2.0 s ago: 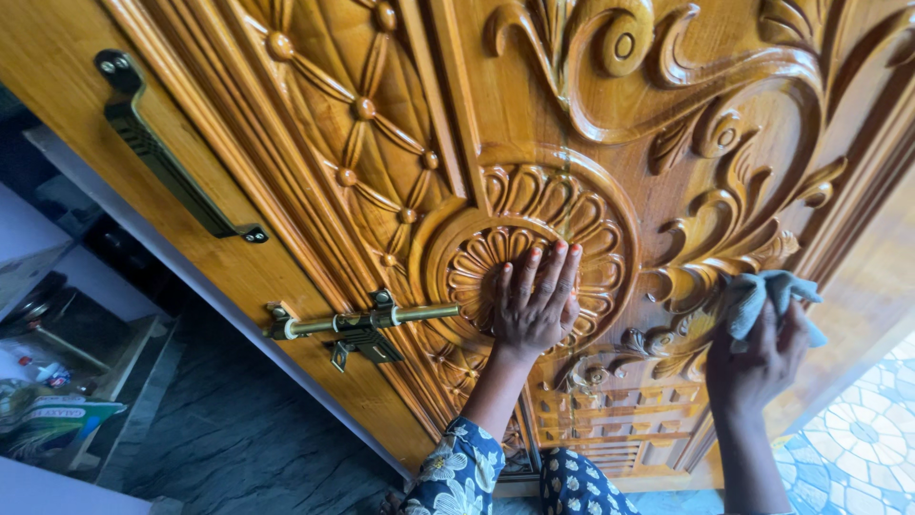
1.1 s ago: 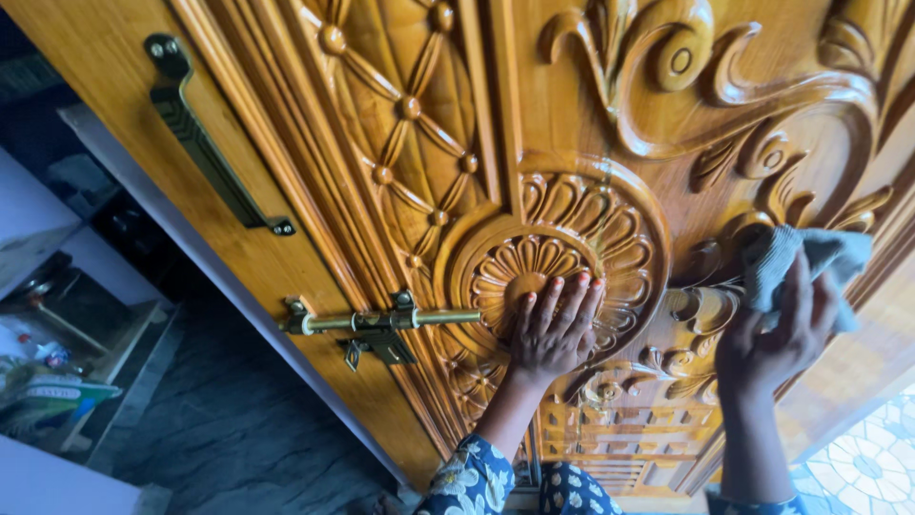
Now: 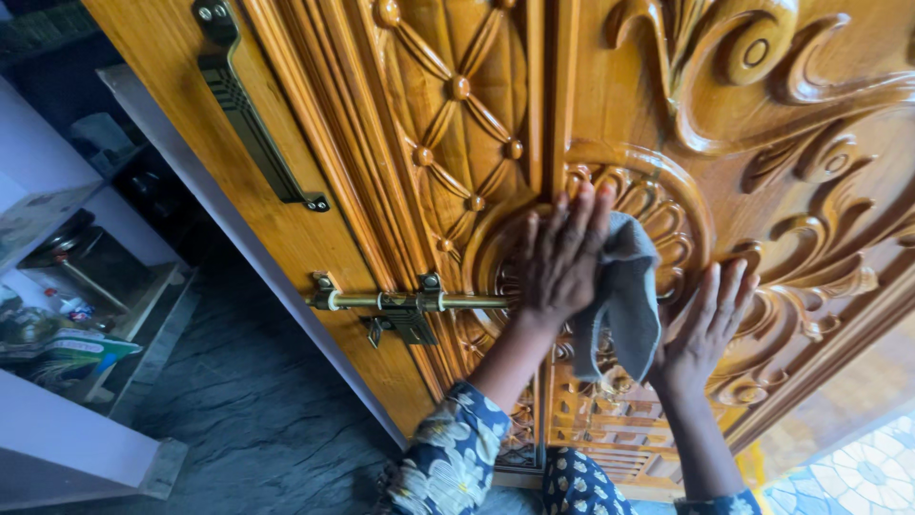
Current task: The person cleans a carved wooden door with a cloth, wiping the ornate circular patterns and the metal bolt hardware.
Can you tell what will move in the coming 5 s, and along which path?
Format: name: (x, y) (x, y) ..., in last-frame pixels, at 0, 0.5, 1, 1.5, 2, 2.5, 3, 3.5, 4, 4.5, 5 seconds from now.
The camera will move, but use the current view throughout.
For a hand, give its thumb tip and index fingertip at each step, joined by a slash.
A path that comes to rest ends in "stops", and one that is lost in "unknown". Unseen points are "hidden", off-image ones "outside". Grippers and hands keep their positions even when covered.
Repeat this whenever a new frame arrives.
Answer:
grey-blue cleaning cloth: (620, 293) (602, 366) (550, 413) (581, 305) (571, 298) (569, 368) (545, 277) (551, 341) (535, 288) (518, 341) (588, 317)
left hand: (591, 239)/(602, 193) (574, 338)/(599, 316) (543, 393)/(537, 371) (547, 367)/(561, 335) (541, 349)/(526, 299) (552, 419)/(536, 369) (505, 325)/(491, 284) (496, 334)/(488, 293) (487, 343)/(477, 291) (495, 339)/(490, 294) (497, 334)/(494, 294)
right hand: (673, 298)/(719, 269) (657, 311)/(713, 283) (594, 400)/(624, 364) (590, 330)/(596, 303) (535, 325)/(535, 293) (548, 385)/(546, 363) (514, 300)/(510, 265) (536, 370)/(520, 350) (557, 321)/(546, 293) (515, 375)/(507, 348) (611, 328)/(609, 324)

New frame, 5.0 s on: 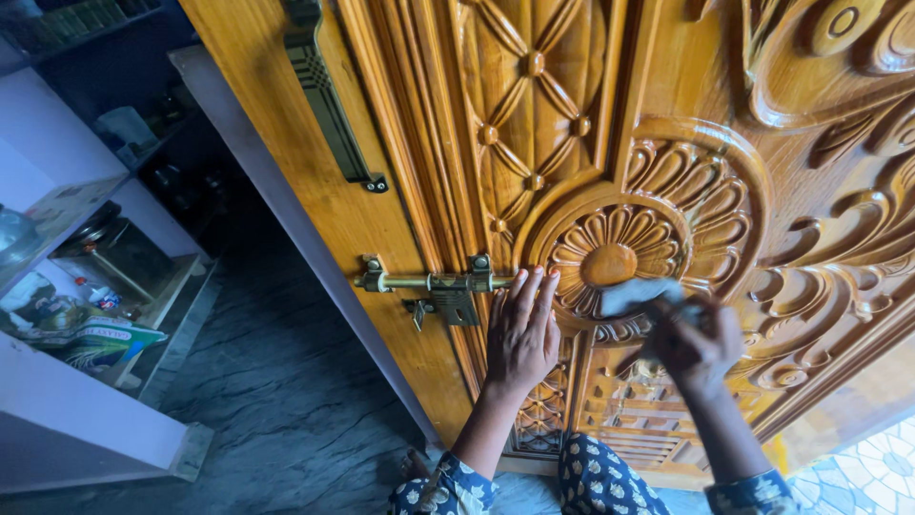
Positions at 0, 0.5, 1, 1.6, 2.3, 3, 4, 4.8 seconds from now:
grey-blue cleaning cloth: (639, 299) (706, 193) (703, 328) (613, 352) (510, 316) (581, 352) (374, 235) (429, 218)
left hand: (551, 313)/(551, 273) (551, 317)/(552, 274) (559, 316)/(554, 277) (624, 422)/(595, 376) (538, 332)/(529, 310) (587, 383)/(587, 358) (396, 244)/(370, 231) (452, 247)/(427, 218)
right hand: (662, 310)/(663, 305) (698, 244)/(708, 202) (681, 352)/(706, 319) (602, 396)/(614, 355) (661, 351)/(680, 316) (650, 350)/(672, 314) stops

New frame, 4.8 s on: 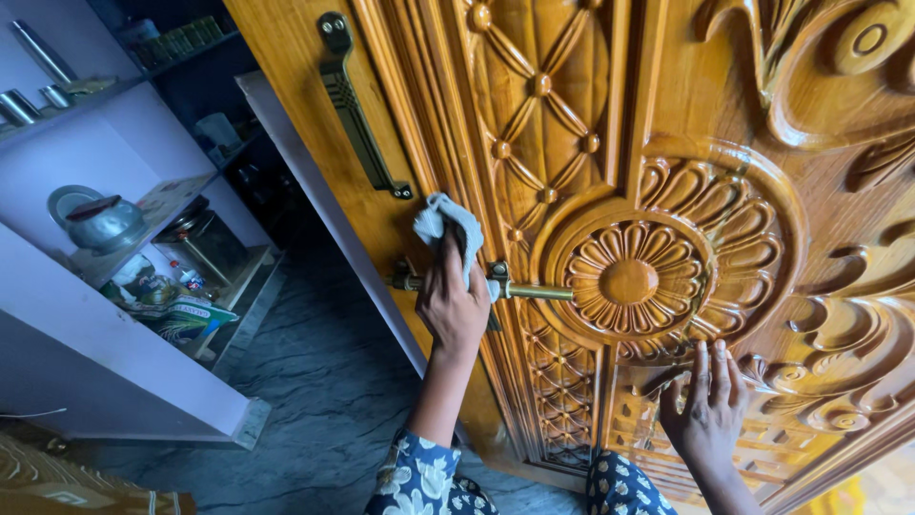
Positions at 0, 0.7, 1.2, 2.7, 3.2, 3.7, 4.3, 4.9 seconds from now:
grey-blue cleaning cloth: (449, 229) (432, 43) (496, 245) (590, 212) (579, 0) (603, 186) outside (707, 182)
left hand: (469, 257)/(447, 229) (478, 114)/(441, 60) (522, 285)/(493, 250) (574, 278)/(571, 230) (550, 221)/(521, 170) (543, 236)/(520, 189) (518, 277)/(506, 233) (582, 271)/(569, 228)
right hand: (675, 381)/(702, 345) (674, 385)/(694, 347) (671, 386)/(701, 350) (576, 277)/(593, 219) (611, 54)/outside (600, 232)/(610, 178) (627, 7)/outside (748, 203)/(726, 170)

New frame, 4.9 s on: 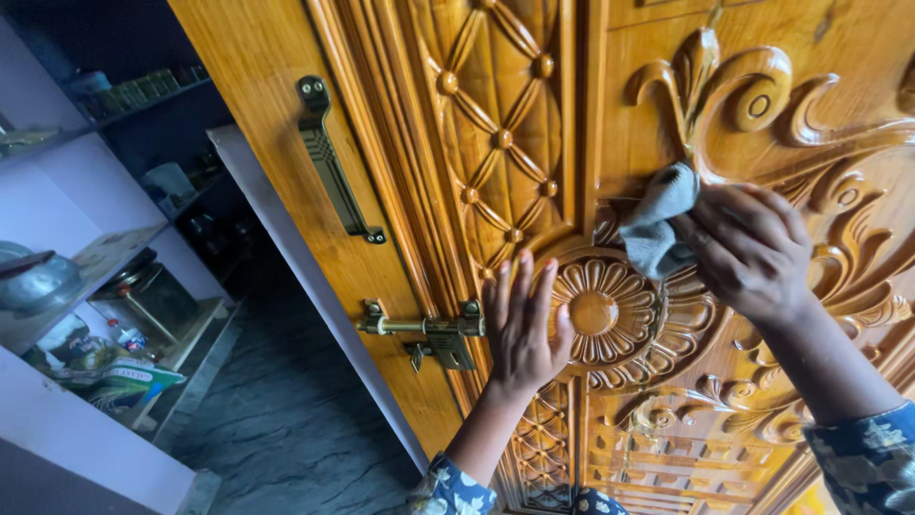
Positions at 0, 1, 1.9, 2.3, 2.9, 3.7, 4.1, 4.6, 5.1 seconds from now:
grey-blue cleaning cloth: (661, 222) (640, 68) hidden hidden (824, 442) outside (848, 377) outside (886, 379)
left hand: (557, 306)/(543, 266) (560, 314)/(569, 282) (558, 322)/(571, 292) (556, 340)/(571, 309) (551, 352)/(559, 319) (559, 355)/(561, 322) stops
right hand: (696, 239)/(675, 212) (622, 141)/(635, 73) (895, 146)/(911, 105) unknown

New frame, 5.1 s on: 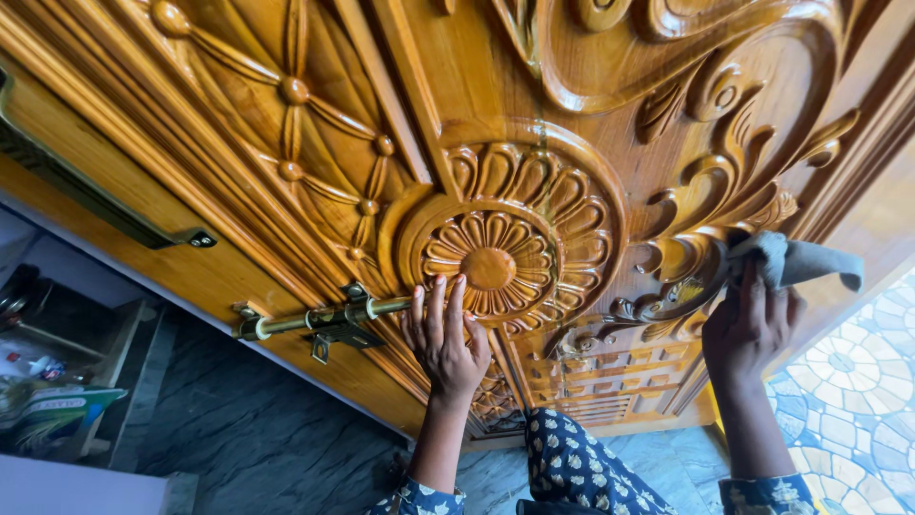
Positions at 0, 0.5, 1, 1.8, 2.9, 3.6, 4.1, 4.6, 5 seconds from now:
grey-blue cleaning cloth: (789, 262) (795, 273) (721, 324) (718, 326) (744, 356) (688, 346) (730, 271) (698, 329) (729, 272)
right hand: (741, 292)/(753, 258) (770, 312)/(769, 288) (716, 347)/(717, 324) (698, 353)/(710, 315) (731, 379)/(740, 355) (682, 368)/(676, 336) (706, 278)/(721, 251) (686, 344)/(710, 312) (715, 286)/(723, 265)

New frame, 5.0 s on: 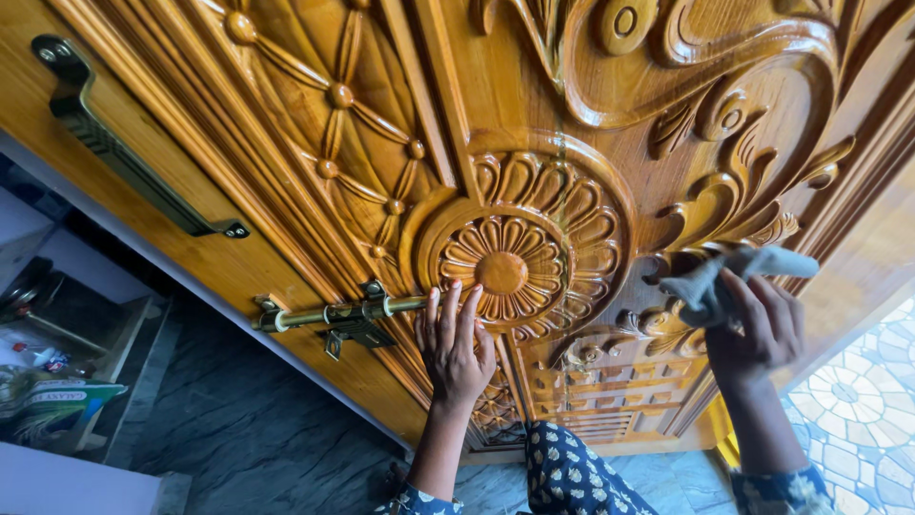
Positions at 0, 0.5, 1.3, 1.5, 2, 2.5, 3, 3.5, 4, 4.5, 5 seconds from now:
grey-blue cleaning cloth: (732, 280) (712, 295) (615, 357) (696, 293) (676, 301) (653, 321) (684, 294) (690, 297) (672, 317) (647, 291) (623, 330)
left hand: (475, 322)/(474, 287) (477, 321)/(476, 286) (477, 322)/(474, 287) (478, 324)/(479, 290) (480, 322)/(483, 292) (479, 325)/(484, 295) (478, 324)/(482, 294) (460, 312)/(454, 283) (459, 312)/(453, 281) stops
right hand: (718, 294)/(726, 274) (716, 299)/(721, 279) (648, 353)/(654, 328) (674, 297)/(714, 273) (667, 315)/(702, 284) (667, 332)/(673, 303) (693, 305)/(692, 274) (692, 311)/(689, 269) (674, 318)/(678, 282) (659, 292)/(653, 263) (624, 324)/(635, 294)

